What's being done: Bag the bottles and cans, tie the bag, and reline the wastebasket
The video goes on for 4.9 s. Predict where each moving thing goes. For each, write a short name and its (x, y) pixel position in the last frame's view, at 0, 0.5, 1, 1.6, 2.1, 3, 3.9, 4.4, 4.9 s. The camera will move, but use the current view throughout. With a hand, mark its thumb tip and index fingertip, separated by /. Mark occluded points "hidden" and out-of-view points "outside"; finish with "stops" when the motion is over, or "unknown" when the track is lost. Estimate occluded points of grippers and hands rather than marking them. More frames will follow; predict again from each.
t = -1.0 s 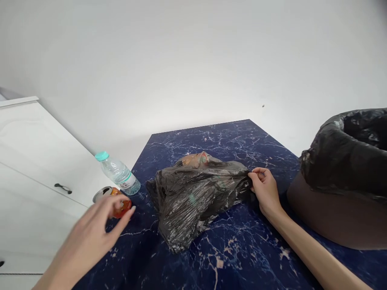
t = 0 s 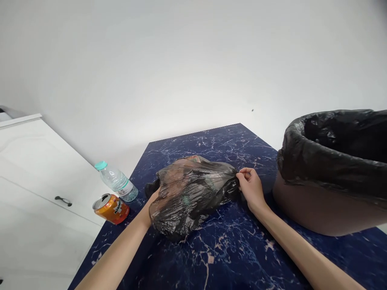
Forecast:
black plastic bag: (192, 193) (191, 190) (194, 192) (198, 199) (196, 201) (198, 202) (198, 196) (199, 198) (197, 202)
orange soda can: hidden hidden (182, 174) (129, 214) (140, 176) (142, 183) stops

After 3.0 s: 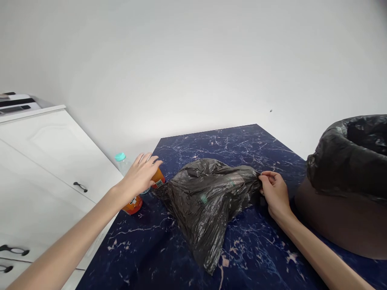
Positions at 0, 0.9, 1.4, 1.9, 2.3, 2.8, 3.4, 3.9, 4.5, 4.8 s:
black plastic bag: (210, 200) (212, 194) (213, 196) (210, 200) (209, 201) (211, 206) (218, 209) (214, 208) stops
clear plastic bottle with teal cap: hidden (223, 185) (223, 185) (219, 186) (220, 185) (204, 193) (171, 193) (140, 193) (139, 184) (143, 179)
left hand: (152, 181)/(161, 166) (189, 206)/(197, 188) (191, 194)/(193, 190) (205, 207)/(206, 196) (209, 203)/(208, 196) (185, 205)/(187, 198) unknown
right hand: (258, 172)/(260, 174) (258, 172)/(260, 174) (257, 172)/(259, 174) (258, 172)/(259, 174) (257, 172)/(259, 174) (259, 172)/(262, 173) (273, 169)/(274, 172) (270, 169)/(271, 172) (265, 170)/(267, 172) (264, 170)/(266, 173)

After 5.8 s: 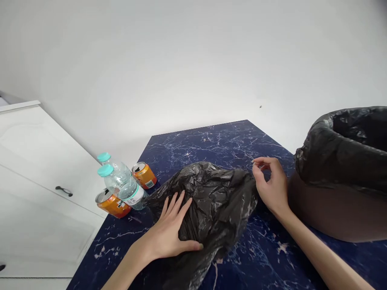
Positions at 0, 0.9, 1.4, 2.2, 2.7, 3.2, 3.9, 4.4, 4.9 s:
black plastic bag: (206, 212) (204, 216) (205, 217) (207, 221) (203, 223) (208, 225) (210, 221) stops
left hand: (198, 247)/(192, 197) (191, 220)/(186, 188) (191, 252)/(205, 235) (165, 185)/(157, 199) (138, 177)/(131, 194) (172, 207)/(177, 197) (166, 181)/(167, 176) (173, 186)/(169, 195) (175, 192)/(179, 186)
right hand: (255, 167)/(255, 164) (216, 214)/(215, 182) (217, 215)/(216, 182) (228, 223)/(219, 184) (231, 219)/(223, 183) stops

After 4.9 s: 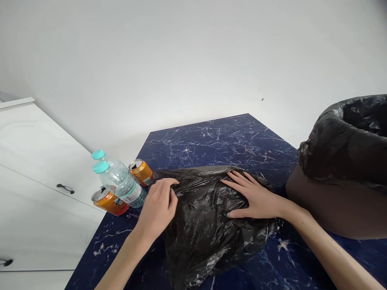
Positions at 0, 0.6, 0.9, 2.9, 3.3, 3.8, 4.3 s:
black plastic bag: (210, 219) (210, 218) (209, 217) (214, 243) (213, 236) (214, 232) (212, 223)
left hand: (172, 189)/(176, 183) (190, 194)/(186, 180) (193, 197)/(188, 179) (156, 226)/(158, 218) (191, 238)/(198, 219) (214, 243)/(214, 208) (191, 232)/(194, 201)
right hand: (228, 216)/(221, 180) (227, 216)/(220, 180) (227, 216)/(220, 180) (292, 260)/(278, 248) (273, 228)/(269, 226) (224, 253)/(219, 216) (234, 236)/(226, 203)

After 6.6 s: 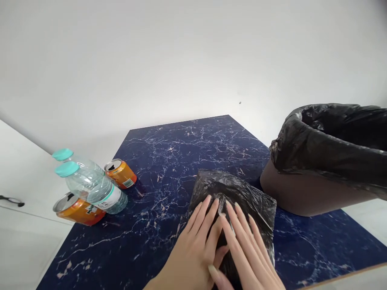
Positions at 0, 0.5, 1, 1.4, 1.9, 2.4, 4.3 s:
black plastic bag: (233, 217) (223, 200) (215, 176) (214, 170) (229, 150) (234, 142) (250, 133)
left hand: (224, 244)/(231, 216) (222, 214)/(224, 184) (215, 186)/(211, 168) (188, 173)/(196, 168) (187, 174)/(192, 171) (189, 171)/(193, 171) (202, 219)/(209, 211)
right hand: (218, 263)/(224, 220) (214, 204)/(210, 181) (208, 177)/(206, 166) (205, 178)/(210, 166) (227, 156)/(225, 148) (226, 159)/(226, 151) (292, 223)/(282, 226)

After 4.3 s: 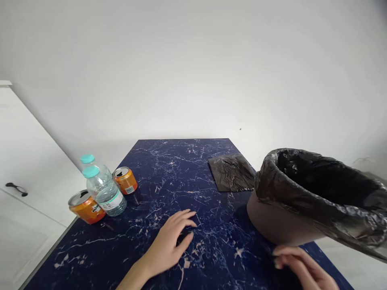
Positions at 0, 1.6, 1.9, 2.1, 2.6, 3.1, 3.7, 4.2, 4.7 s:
brown wastebasket with black liner: (314, 200) hidden (218, 223) (221, 221) (216, 223) (222, 223) (214, 221) (205, 235) (198, 222)

